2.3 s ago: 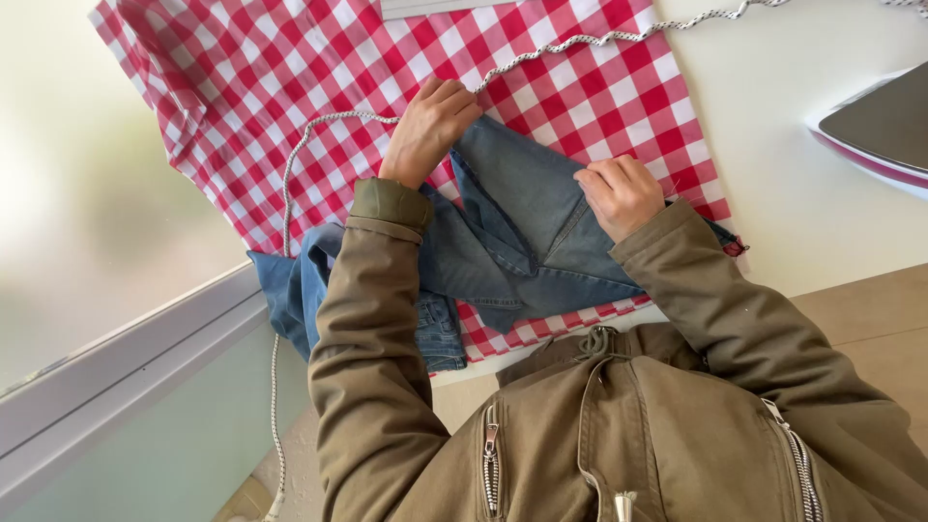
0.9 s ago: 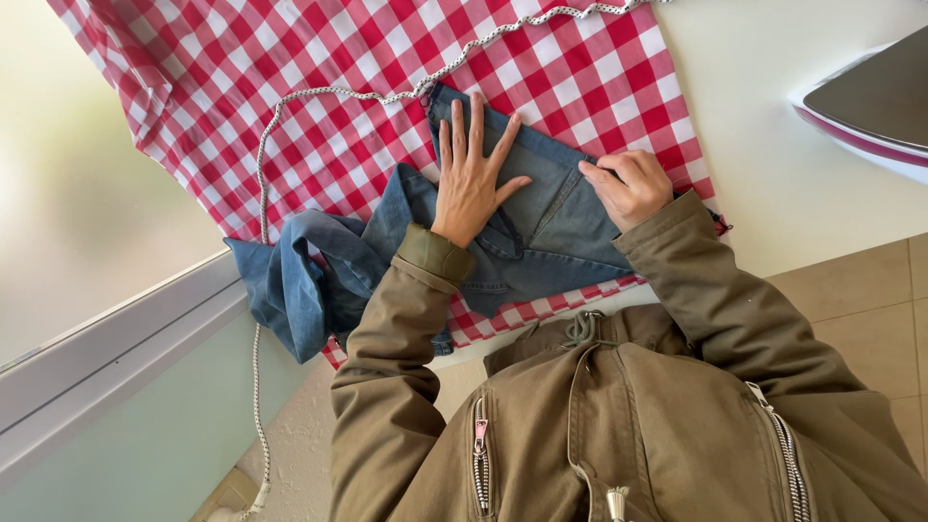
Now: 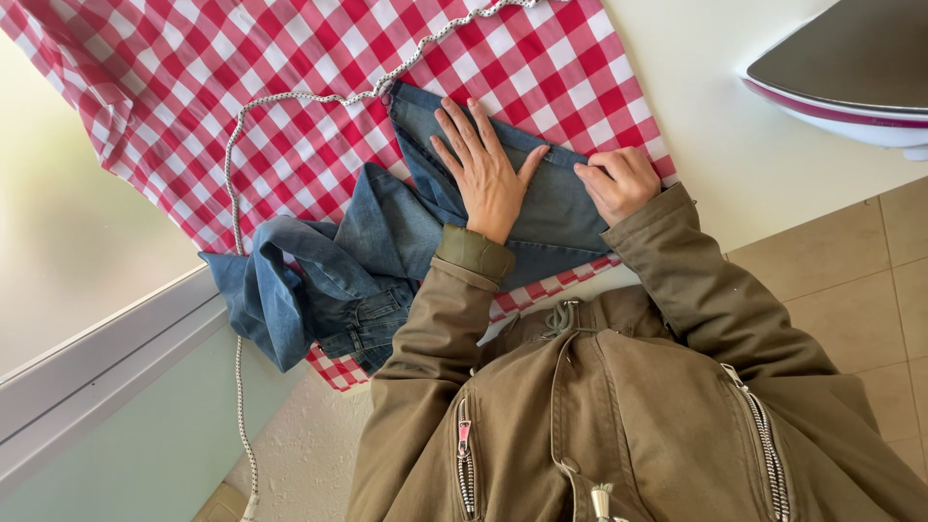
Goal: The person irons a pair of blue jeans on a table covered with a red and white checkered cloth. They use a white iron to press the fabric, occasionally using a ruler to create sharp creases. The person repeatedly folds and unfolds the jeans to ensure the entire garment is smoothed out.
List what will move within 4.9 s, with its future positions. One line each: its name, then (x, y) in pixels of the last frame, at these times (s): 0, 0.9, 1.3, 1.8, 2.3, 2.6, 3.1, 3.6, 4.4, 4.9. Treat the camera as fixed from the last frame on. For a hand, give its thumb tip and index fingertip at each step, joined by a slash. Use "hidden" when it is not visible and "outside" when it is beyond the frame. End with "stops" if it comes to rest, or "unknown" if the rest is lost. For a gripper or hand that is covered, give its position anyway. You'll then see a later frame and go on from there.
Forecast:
blue jeans: (420, 232) (433, 227) (436, 228) (436, 229) (436, 226) (434, 225) (439, 226) (430, 226) stops
left hand: (550, 149)/(470, 102) (534, 154)/(486, 109) (527, 168)/(544, 131) (548, 182)/(561, 161) (538, 179)/(555, 155) (516, 182)/(535, 151) (517, 183)/(533, 149) (538, 190)/(549, 155) (542, 198)/(556, 161) (570, 222)/(584, 175)
right hand: (582, 169)/(584, 169) (643, 209)/(656, 196) (634, 210)/(646, 185) (650, 207)/(639, 197) (654, 209)/(639, 198) (639, 207)/(641, 196) (556, 158)/(560, 157) (592, 179)/(597, 179) (642, 211)/(629, 203) (645, 210)/(630, 200)

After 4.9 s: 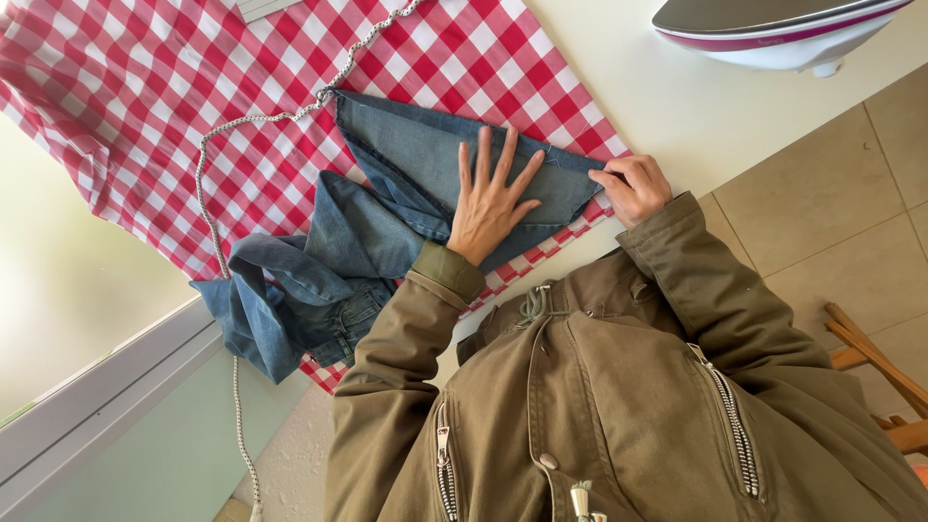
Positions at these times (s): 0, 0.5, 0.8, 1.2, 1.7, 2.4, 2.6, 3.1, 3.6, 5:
blue jeans: (396, 232) (397, 231) (397, 230) (397, 228) (391, 227) (380, 231) (430, 230) (432, 234) (400, 235) (412, 229)
left hand: (538, 203)/(542, 152) (564, 205)/(559, 146) (565, 201)/(559, 142) (559, 146)/(551, 133) (555, 114)/(544, 110) (515, 164)/(507, 131) (469, 169)/(464, 146) (444, 172)/(447, 172) (329, 160)/(328, 151) (324, 113)/(324, 103)
right hand: (613, 178)/(595, 170) (613, 182)/(592, 170) (612, 188)/(589, 169) (607, 185)/(588, 169) (603, 188)/(584, 174) (581, 177)/(590, 157) (589, 182)/(594, 172) (599, 200)/(597, 199) (591, 226)/(587, 228) (604, 176)/(619, 161)

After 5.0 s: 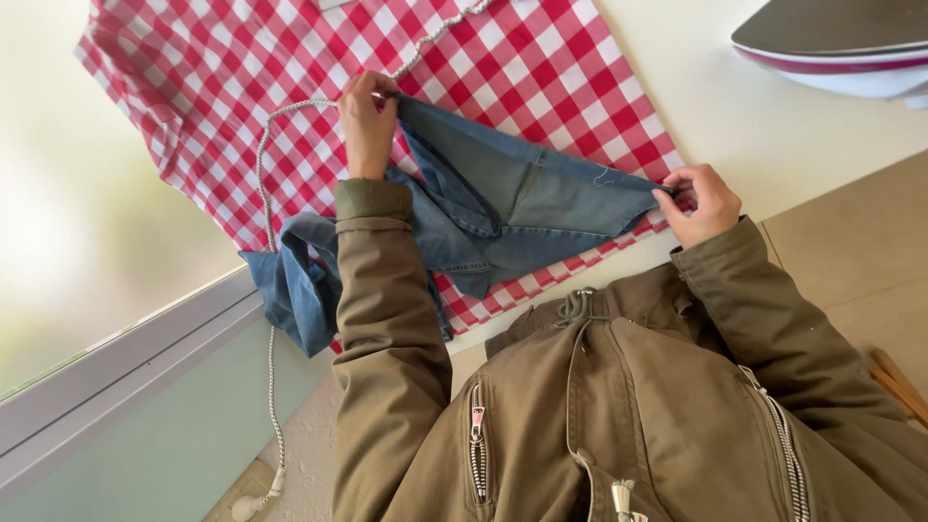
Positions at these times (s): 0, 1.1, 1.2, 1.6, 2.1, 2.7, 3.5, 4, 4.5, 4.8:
blue jeans: (457, 220) (430, 213) (435, 214) (435, 218) (422, 219) (438, 218) (429, 277) (441, 269) (437, 240) (437, 240)
left hand: (388, 97)/(391, 87) (527, 188)/(539, 132) (536, 227)/(534, 193) (519, 258)/(519, 263) (526, 264)/(511, 254) (506, 221)/(490, 180) (403, 302)/(381, 304) (388, 261)/(366, 263) (388, 229)/(376, 226) (376, 212)/(364, 221)
right hand: (656, 191)/(674, 177) (653, 185)/(657, 170) (656, 182)/(659, 168) (662, 179)/(662, 169) (622, 191)/(629, 174) (724, 191)/(741, 182) (647, 181)/(628, 138) (707, 219)/(722, 198) (669, 161)/(683, 140) (655, 126)/(672, 119)

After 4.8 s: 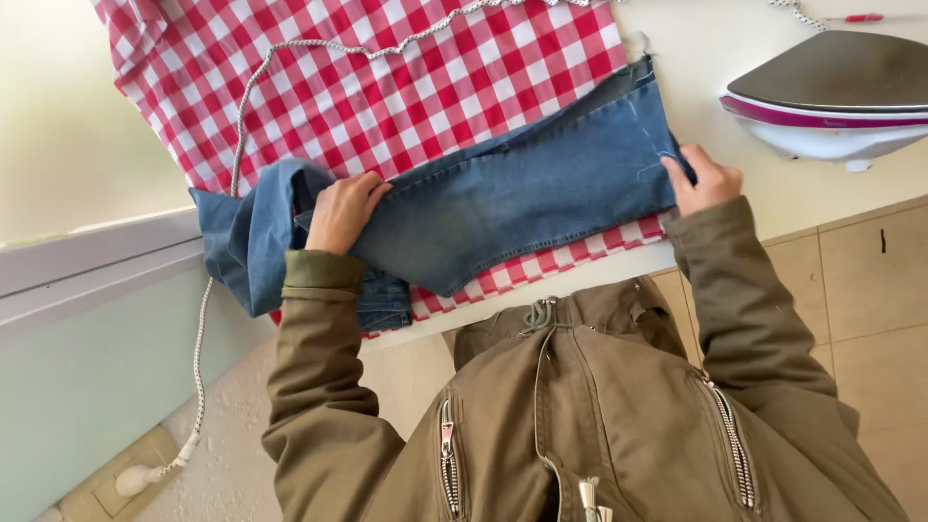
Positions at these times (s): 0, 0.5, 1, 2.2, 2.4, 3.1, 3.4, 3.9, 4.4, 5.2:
blue jeans: (442, 225) (444, 226) (479, 222) (508, 211) (513, 225) (497, 199) (490, 202) (534, 223) (519, 224) (484, 209)
left hand: (388, 184)/(373, 190) (394, 193)/(391, 179) (539, 189)/(559, 141) (597, 171)/(600, 162) (591, 212)/(599, 209) (644, 259)/(648, 254) (633, 237)/(647, 228) (655, 138)/(671, 136) (621, 135)/(640, 130) (597, 302)/(602, 278)
right hand: (664, 166)/(679, 163) (671, 177)/(685, 163) (668, 201)/(696, 179) (659, 218)/(663, 209) (662, 221)/(668, 210) (658, 223)/(668, 228) (660, 220)/(680, 221) (653, 221)/(671, 217) (663, 228)/(665, 221) (665, 236)/(658, 218)

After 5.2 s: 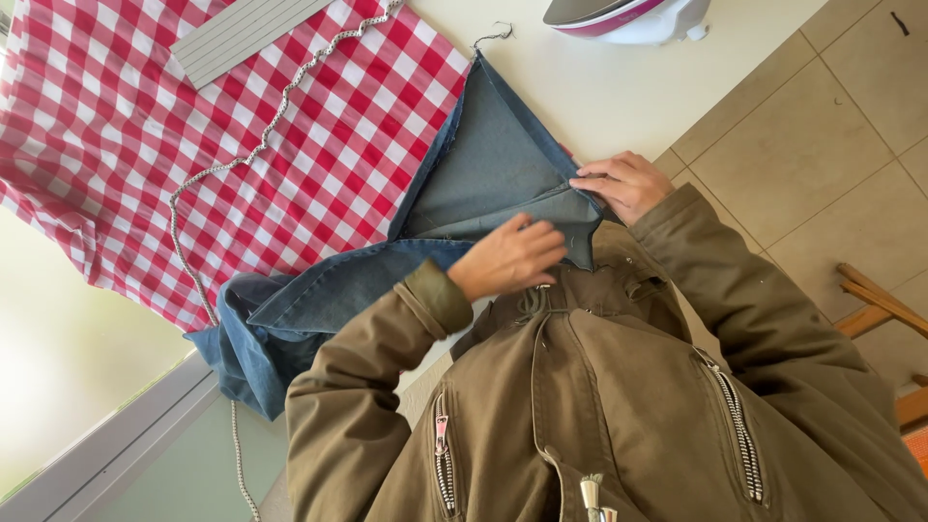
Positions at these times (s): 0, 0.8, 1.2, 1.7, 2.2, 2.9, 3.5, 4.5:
blue jeans: (410, 249) (401, 254) (398, 248) (398, 245) (399, 247) (407, 213) (432, 216) (438, 228)
left hand: (555, 284)/(550, 259) (525, 221)/(504, 183) (531, 191)/(520, 144) (534, 209)/(520, 186) (511, 205)/(508, 201) (533, 231)/(538, 221) (581, 258)/(582, 238) (586, 262)/(582, 259)
right hand: (593, 190)/(574, 178) (584, 197)/(571, 172) (580, 193)/(567, 159) (580, 190)/(570, 173) (573, 193)/(568, 185) (593, 195)/(583, 189) (610, 161)/(601, 156) (606, 171)/(596, 172)

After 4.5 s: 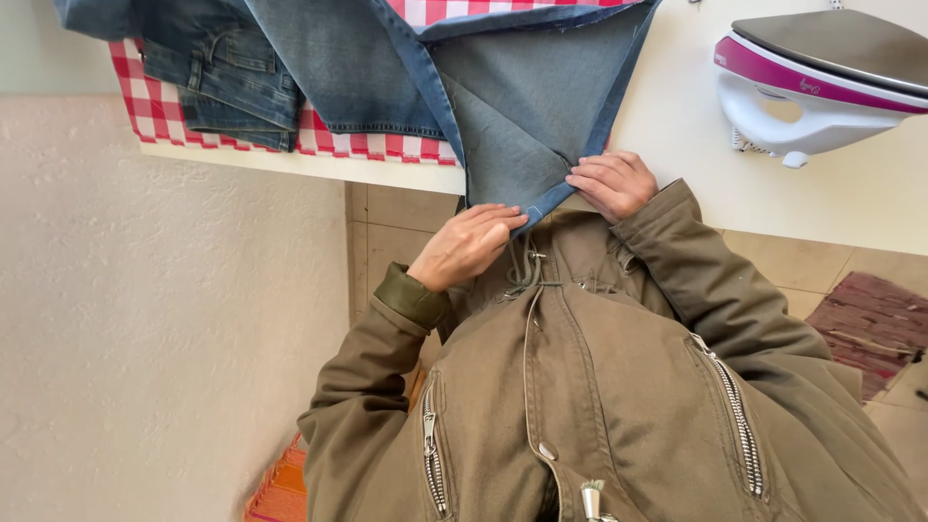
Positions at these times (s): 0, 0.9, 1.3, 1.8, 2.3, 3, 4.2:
blue jeans: (406, 80) (486, 154) (464, 130) (485, 120) (476, 108) (478, 103) (473, 97)
left hand: (504, 237)/(504, 232) (618, 108)/(624, 90) (610, 103)/(634, 84) (613, 114)/(687, 87) (635, 92)/(632, 73) (639, 34)/(622, 41) (627, 48)/(627, 24)
right hand: (575, 183)/(571, 176) (597, 181)/(610, 167) (574, 174)/(582, 161) (594, 163)/(609, 142) (582, 155)/(591, 145) (587, 132)/(595, 125) (592, 158)/(597, 152)

